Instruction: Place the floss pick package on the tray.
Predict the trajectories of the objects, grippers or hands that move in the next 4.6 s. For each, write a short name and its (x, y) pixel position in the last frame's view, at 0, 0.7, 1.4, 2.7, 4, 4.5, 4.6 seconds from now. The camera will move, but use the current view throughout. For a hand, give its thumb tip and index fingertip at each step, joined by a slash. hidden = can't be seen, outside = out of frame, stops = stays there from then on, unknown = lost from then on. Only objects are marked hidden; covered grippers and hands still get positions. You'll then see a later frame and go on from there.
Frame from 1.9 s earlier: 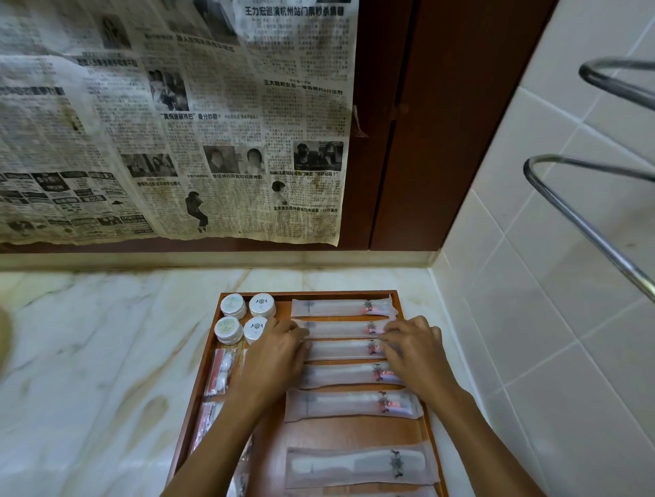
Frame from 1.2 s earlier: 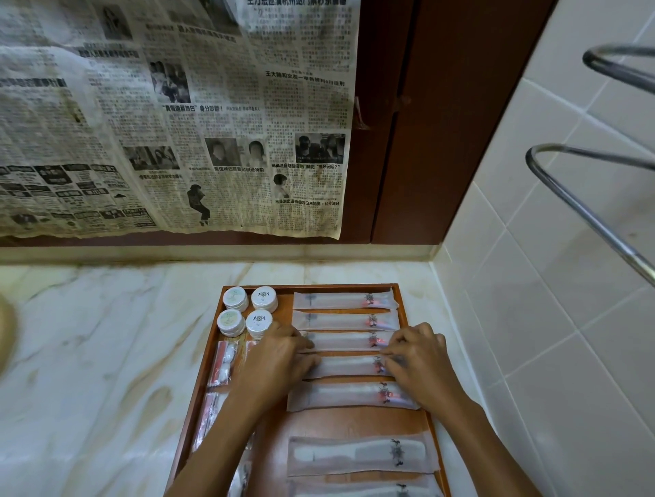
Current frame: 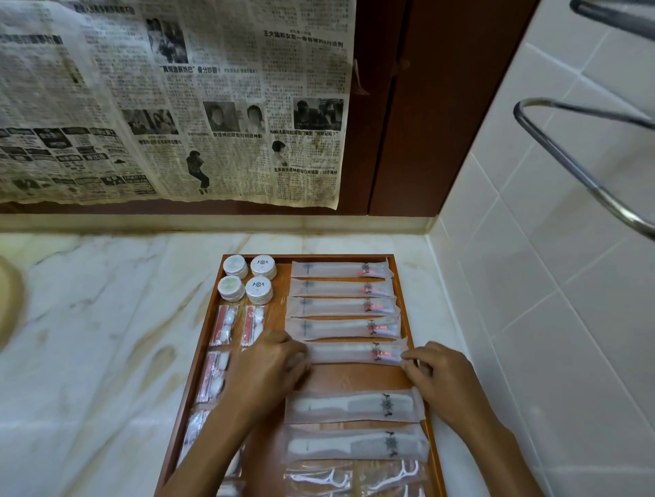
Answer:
wrapped white comb: (354, 407) (351, 395) stops
wrapped white comb: (356, 444) (356, 444) (352, 446) (352, 430) (350, 431) (351, 422) (351, 422)
left hand: (310, 362)/(308, 357) (303, 398)/(293, 404) (303, 455)/(300, 440) (299, 431)/(299, 425) (310, 440)/(307, 430) stops
right hand: (402, 364)/(398, 358) (390, 393)/(389, 395) (401, 442)/(398, 437) (401, 420)/(395, 412) (393, 425)/(394, 416) stops

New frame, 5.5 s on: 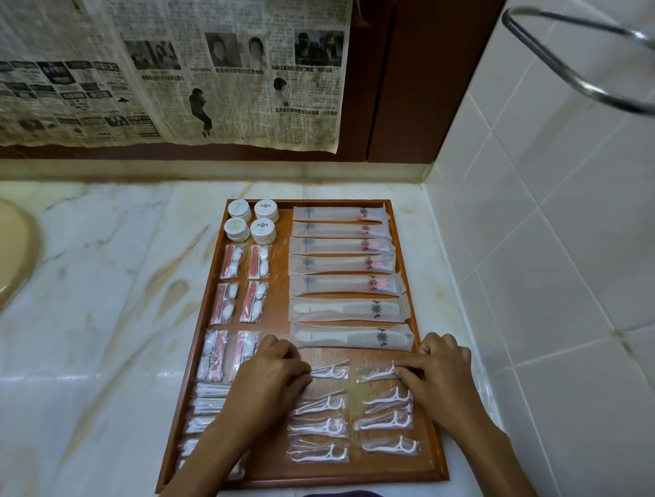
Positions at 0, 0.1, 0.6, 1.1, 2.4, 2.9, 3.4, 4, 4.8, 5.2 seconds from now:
clear floss pick twin package: (352, 401) (352, 401) (352, 401) (352, 401) (355, 402) (356, 390) stops
left hand: (310, 381)/(308, 379) (308, 378)/(308, 374) (308, 377)/(307, 371) (312, 375)/(311, 369) (314, 392)/(311, 390) (315, 395)/(315, 392) (318, 386)/(314, 386) (318, 396)/(318, 391) (304, 418)/(302, 421) (295, 438)/(302, 421)
right hand: (395, 368)/(394, 363) (397, 367)/(395, 361) (400, 364)/(397, 360) (403, 362)/(399, 357) (395, 397)/(396, 388) (395, 396)/(393, 384) (394, 387)/(394, 377) stops

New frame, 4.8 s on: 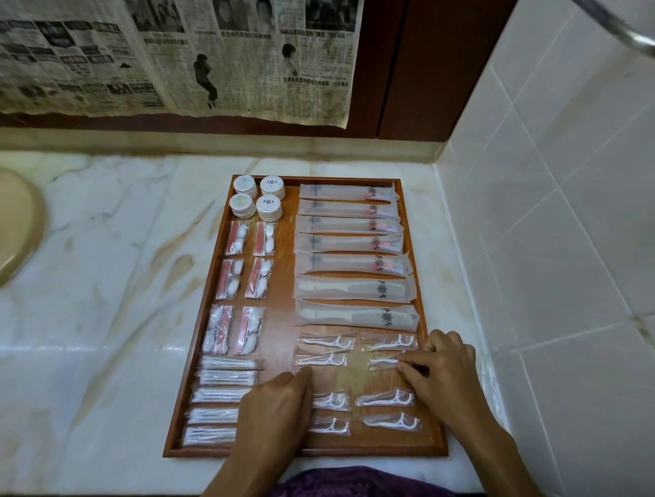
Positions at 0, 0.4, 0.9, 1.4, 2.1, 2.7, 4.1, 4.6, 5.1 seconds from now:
clear floss pick twin package: (356, 360) (358, 364) (359, 364) (359, 365) (358, 374) stops
clear floss pick twin package: (353, 400) (353, 400) (353, 400) (353, 400) (358, 387) stops
clear floss pick twin package: (357, 423) (357, 423) (357, 423) (357, 423) (357, 423) (357, 423) (360, 413) stops
left hand: (307, 393)/(305, 396) (298, 412)/(305, 396) (303, 385)/(300, 391) (307, 376)/(301, 389) (319, 392)/(306, 405) (318, 400)/(306, 415) (314, 419)/(313, 417) stops
right hand: (399, 367)/(397, 358) (399, 366)/(399, 358) (398, 368)/(398, 359) (402, 366)/(402, 360) (405, 396)/(404, 389) (404, 407)/(401, 403) (406, 414)/(401, 411) (406, 414)/(402, 404) (406, 410)/(402, 401)

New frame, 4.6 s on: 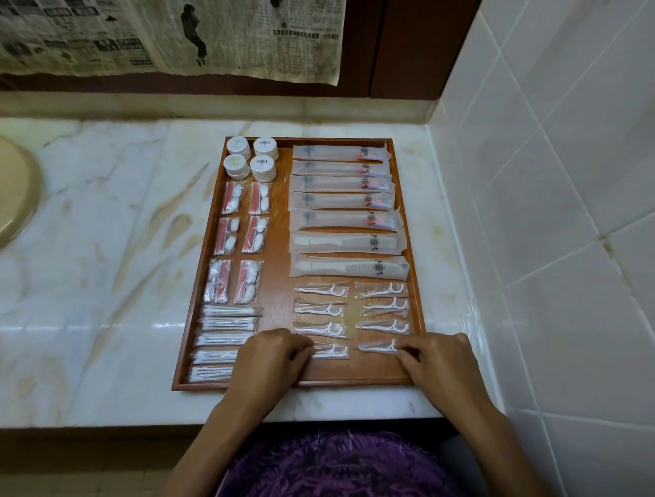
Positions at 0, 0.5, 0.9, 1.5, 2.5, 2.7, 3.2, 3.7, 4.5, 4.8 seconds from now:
clear floss pick twin package: hidden hidden hidden (464, 322) (462, 329) (461, 325) (463, 316) (387, 307) (322, 357) (337, 370)
left hand: (309, 352)/(309, 351) (309, 351)/(310, 350) (310, 349)/(311, 346) (328, 333)/(326, 333) (452, 298)/(461, 299) (448, 298)/(455, 299) (421, 298)/(433, 302) (355, 294)/(372, 297) (271, 336)/(277, 359) (289, 357)/(282, 385)
right hand: (397, 350)/(393, 343) (396, 347)/(392, 340) (395, 346)/(392, 340) (421, 351)/(418, 346) (460, 367)/(495, 352) (460, 356)/(480, 340) (459, 334)/(487, 303) (410, 312)/(403, 319) (371, 348)/(369, 346) (398, 356)/(387, 357)

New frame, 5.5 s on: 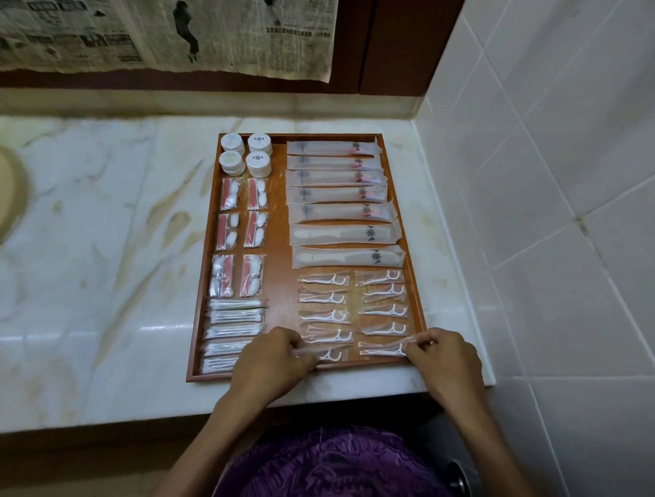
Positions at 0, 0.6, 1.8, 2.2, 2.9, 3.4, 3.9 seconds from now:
left hand: (321, 352)/(307, 349) (324, 344)/(323, 343) (333, 341)/(332, 336) (333, 341)/(333, 337) (311, 331)/(311, 334) (307, 330)/(308, 334) (311, 313)/(299, 324)
right hand: (405, 340)/(407, 339) (406, 353)/(385, 349) (407, 355)/(387, 361) (407, 356)/(388, 360) (399, 332)/(392, 328) (399, 330)/(394, 328) (404, 327)/(403, 331)

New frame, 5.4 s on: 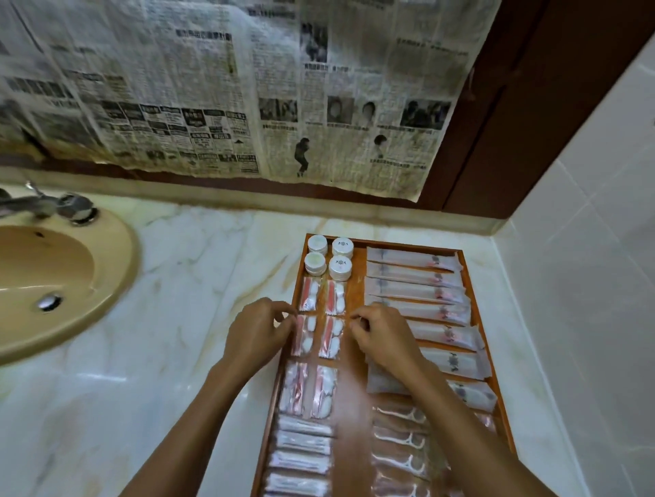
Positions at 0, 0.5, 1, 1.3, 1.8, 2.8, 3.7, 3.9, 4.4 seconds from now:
cotton ball and pink nail file packet: (294, 387) (294, 387) (294, 387) (294, 387) (294, 387) (294, 387) (294, 370) (294, 359) (301, 379)
left hand: (295, 312)/(295, 308) (310, 293)/(309, 287) (311, 290)/(309, 281) (311, 291)/(309, 281) (305, 318)/(305, 306) (299, 349)/(293, 346) (298, 354)/(299, 360) (289, 346)/(295, 360) (303, 375)/(299, 371)
right hand: (350, 319)/(347, 327) (328, 295)/(328, 291) (329, 300)/(332, 298) (329, 302)/(334, 301) (329, 334)/(332, 328) (327, 363)/(328, 351) (323, 385)/(322, 373) stops

